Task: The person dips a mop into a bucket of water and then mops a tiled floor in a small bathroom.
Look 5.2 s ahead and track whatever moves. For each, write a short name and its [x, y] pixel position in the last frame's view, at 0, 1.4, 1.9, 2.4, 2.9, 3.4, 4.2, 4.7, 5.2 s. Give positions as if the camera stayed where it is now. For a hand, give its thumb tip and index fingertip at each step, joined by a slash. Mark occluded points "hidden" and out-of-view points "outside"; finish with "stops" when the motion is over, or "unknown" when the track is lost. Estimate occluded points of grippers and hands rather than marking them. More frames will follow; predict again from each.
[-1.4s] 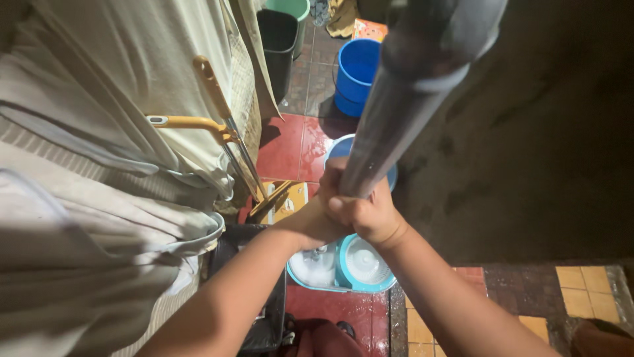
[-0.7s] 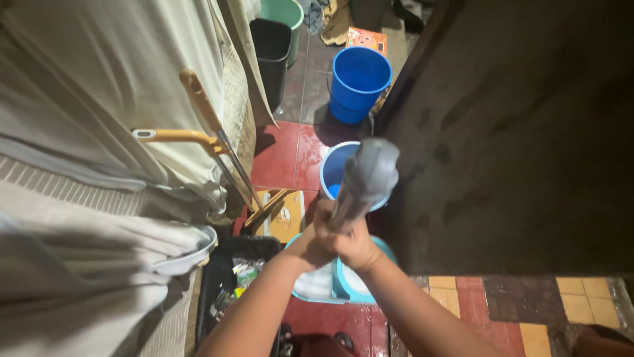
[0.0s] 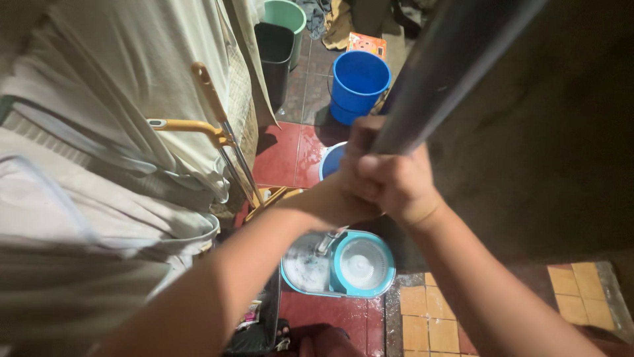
spin mop with grey and steel handle: [381, 159] [370, 208] [349, 253] [375, 170] [402, 147] [412, 169] [373, 208] [366, 226] [370, 204]
left hand: [395, 203]/[393, 189] [370, 234]/[375, 212] [354, 264]/[357, 253] [371, 215]/[376, 186] [400, 210]/[402, 192] [399, 222]/[401, 208] [372, 229]/[376, 209] [362, 243]/[362, 232] [367, 226]/[363, 213]
right hand: [367, 162]/[366, 164] [352, 218]/[354, 215] [327, 261]/[333, 256] [359, 184]/[358, 164] [388, 143]/[390, 161] [391, 180]/[391, 187] [351, 221]/[350, 211] [348, 237]/[351, 234] [427, 161]/[400, 168]

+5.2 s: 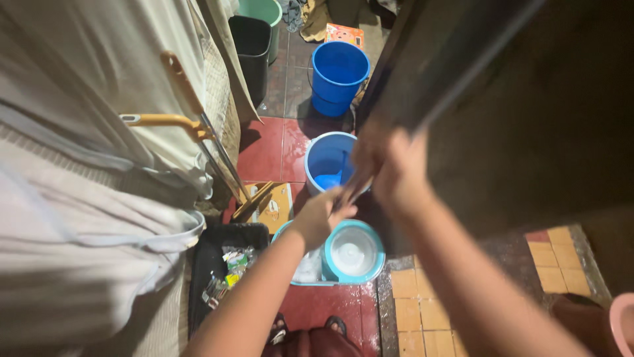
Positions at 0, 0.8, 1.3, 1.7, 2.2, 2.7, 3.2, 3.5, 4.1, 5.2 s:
spin mop with grey and steel handle: [353, 186] [405, 160] outside outside hidden outside outside outside outside outside
left hand: [354, 211]/[350, 201] [415, 181]/[397, 169] outside outside outside outside outside outside outside outside
right hand: [392, 137]/[374, 149] [330, 319]/[330, 320] [379, 330]/[368, 330] outside unknown

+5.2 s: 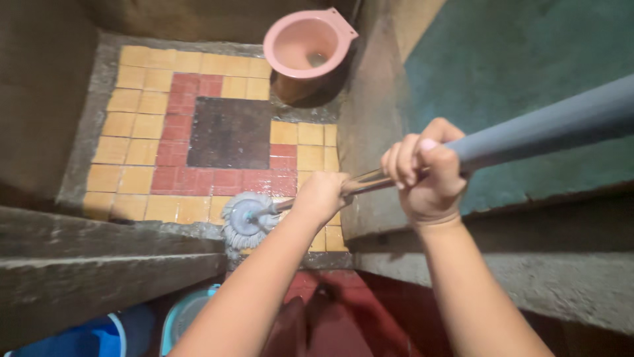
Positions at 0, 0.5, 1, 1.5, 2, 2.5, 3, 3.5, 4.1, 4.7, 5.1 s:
spin mop with grey and steel handle: [361, 183] [402, 150] [390, 107] [388, 119] [396, 162] [408, 146] [374, 82] [383, 91] [370, 122] [284, 110] [317, 107]
left hand: [348, 197]/[347, 188] [394, 167]/[393, 159] [382, 134]/[388, 121] [380, 141]/[379, 130] [385, 188]/[388, 173] [394, 174]/[399, 162] [362, 111]/[366, 104] [369, 116]/[374, 108] [359, 151]/[363, 138] [272, 139]/[278, 130] [302, 130]/[307, 125]
right hand: [425, 142]/[427, 160] [462, 109]/[462, 127] [439, 58]/[437, 78] [429, 74]/[429, 91] [455, 114]/[455, 130] [468, 67]/[463, 90] [411, 25]/[414, 41] [435, 43]/[433, 57] [424, 69]/[424, 85] [320, 66]/[321, 79] [370, 53]/[368, 67]

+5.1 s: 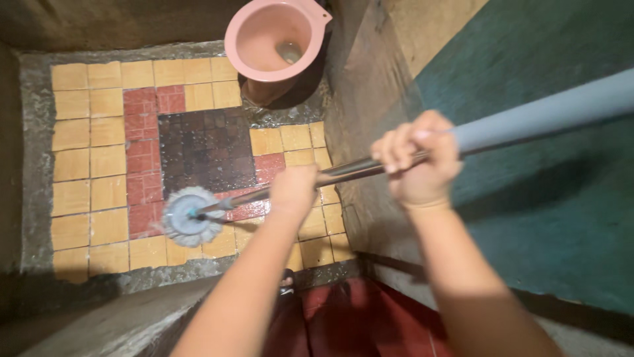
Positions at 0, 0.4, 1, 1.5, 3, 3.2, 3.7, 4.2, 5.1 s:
spin mop with grey and steel handle: [335, 175] [413, 151] [312, 133] [271, 160] [229, 136] [278, 119] [406, 100] [301, 145] [452, 282]
left hand: [311, 187]/[316, 179] [388, 169]/[389, 157] [305, 158]/[304, 149] [258, 174]/[260, 171] [236, 152]/[235, 143] [273, 141]/[275, 128] [388, 126]/[392, 113] [309, 171]/[311, 154] [421, 270]/[426, 254]
right hand: [423, 128]/[419, 146] [547, 81]/[534, 112] [378, 55]/[376, 82] [324, 119]/[324, 129] [271, 87]/[272, 96] [338, 51]/[334, 62] [515, 11]/[511, 31] [345, 46]/[351, 69] [612, 282]/[603, 297]

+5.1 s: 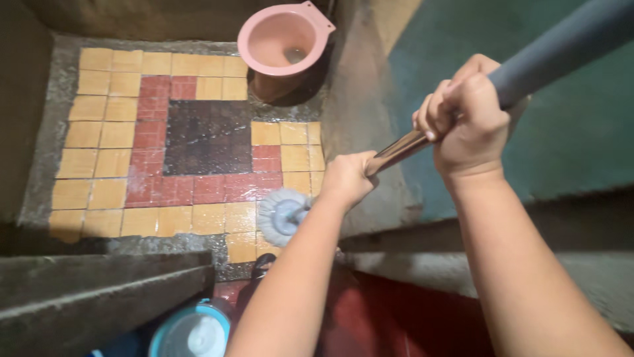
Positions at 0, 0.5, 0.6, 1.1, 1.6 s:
spin mop with grey and steel handle: [385, 158] [376, 204] [348, 204] [309, 212] [392, 211]
left hand: [373, 178]/[378, 165] [369, 218]/[372, 200] [346, 218]/[347, 202] [307, 227]/[308, 215] [374, 227]/[379, 209]
right hand: [462, 81]/[461, 100] [435, 148]/[434, 165] [395, 144]/[395, 162] [353, 153]/[352, 171] [486, 161]/[486, 180]

